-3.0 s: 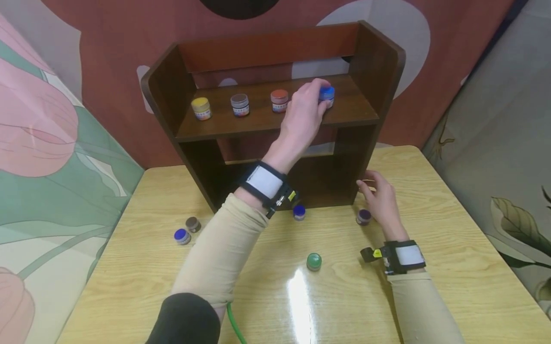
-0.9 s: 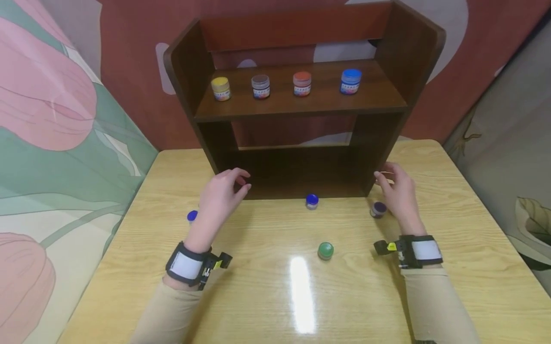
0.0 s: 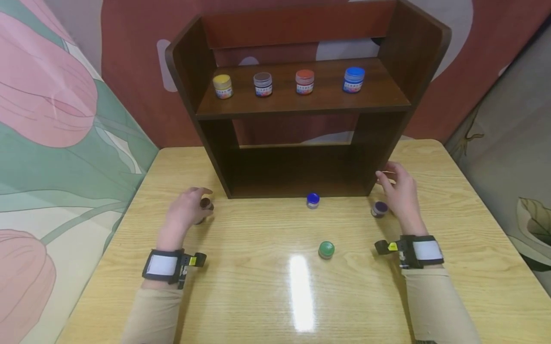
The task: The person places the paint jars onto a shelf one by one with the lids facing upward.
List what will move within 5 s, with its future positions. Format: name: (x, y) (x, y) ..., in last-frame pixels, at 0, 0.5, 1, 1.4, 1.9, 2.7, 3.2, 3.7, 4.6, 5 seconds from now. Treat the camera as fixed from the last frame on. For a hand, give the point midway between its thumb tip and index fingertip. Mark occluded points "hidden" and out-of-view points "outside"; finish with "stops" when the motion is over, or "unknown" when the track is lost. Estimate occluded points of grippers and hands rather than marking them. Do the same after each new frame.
paint jar with dark brown lid: (207, 205) (208, 205) (209, 205) (211, 205) (211, 207) (217, 205) (228, 198) (237, 191) (266, 176) (283, 170)
left hand: (213, 202) (215, 211) (216, 208) (218, 205) (217, 208) (223, 205) (236, 198) (245, 191) (272, 178) (289, 171)

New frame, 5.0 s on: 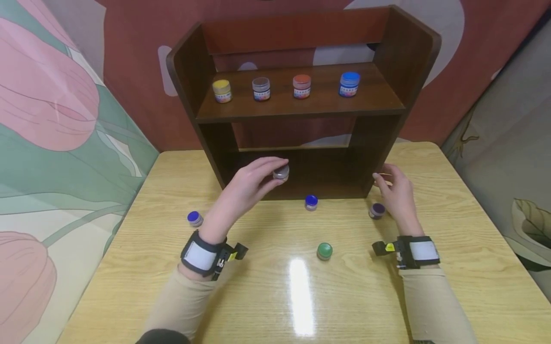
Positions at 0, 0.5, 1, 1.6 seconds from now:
paint jar with dark brown lid: (281, 172) (300, 161) (320, 144) (343, 123)
left hand: (287, 173) (306, 162) (328, 146) (349, 125)

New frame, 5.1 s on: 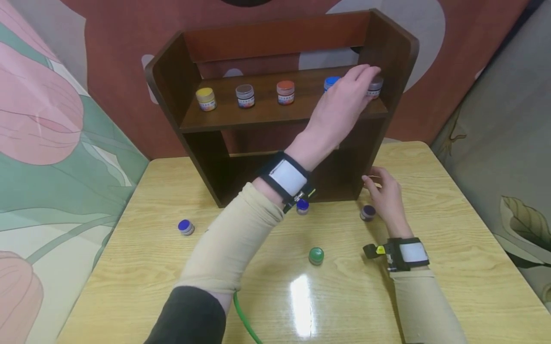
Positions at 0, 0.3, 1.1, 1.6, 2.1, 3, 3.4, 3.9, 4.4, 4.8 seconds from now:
paint jar with dark blue lid: (186, 227) (186, 227) (186, 227) (186, 227) (186, 227) (186, 225) (186, 224) (194, 217) (211, 206) (223, 199)
left hand: (378, 85) (371, 88) (301, 149) (250, 184) (209, 207) (195, 225) (192, 224) (202, 215) (220, 205) (232, 197)

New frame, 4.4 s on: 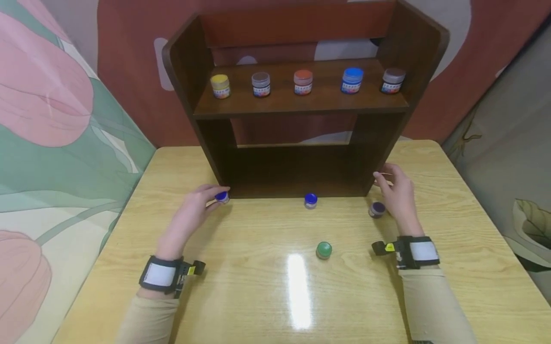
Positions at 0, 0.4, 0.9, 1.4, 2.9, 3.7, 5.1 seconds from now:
paint jar with dark blue lid: (222, 197) (234, 191) (248, 180) (250, 174) hidden hidden (240, 171)
left hand: (229, 196) (241, 189) (255, 179) (257, 171) (245, 165) (244, 165) (224, 146)

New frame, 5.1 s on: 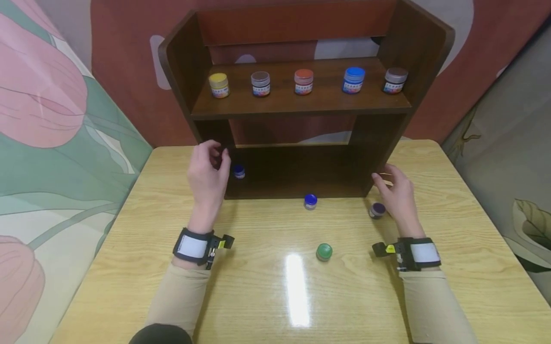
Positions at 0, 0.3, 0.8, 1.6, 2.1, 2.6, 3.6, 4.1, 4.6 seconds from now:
paint jar with green lid: (324, 252) (324, 252) (324, 252) (324, 252) (322, 250) (322, 242) (319, 220) stops
left hand: (223, 146) (205, 148) (217, 157) stops
right hand: (378, 169) (378, 169) (384, 172) (323, 234) (321, 258) (324, 251) (316, 221) stops

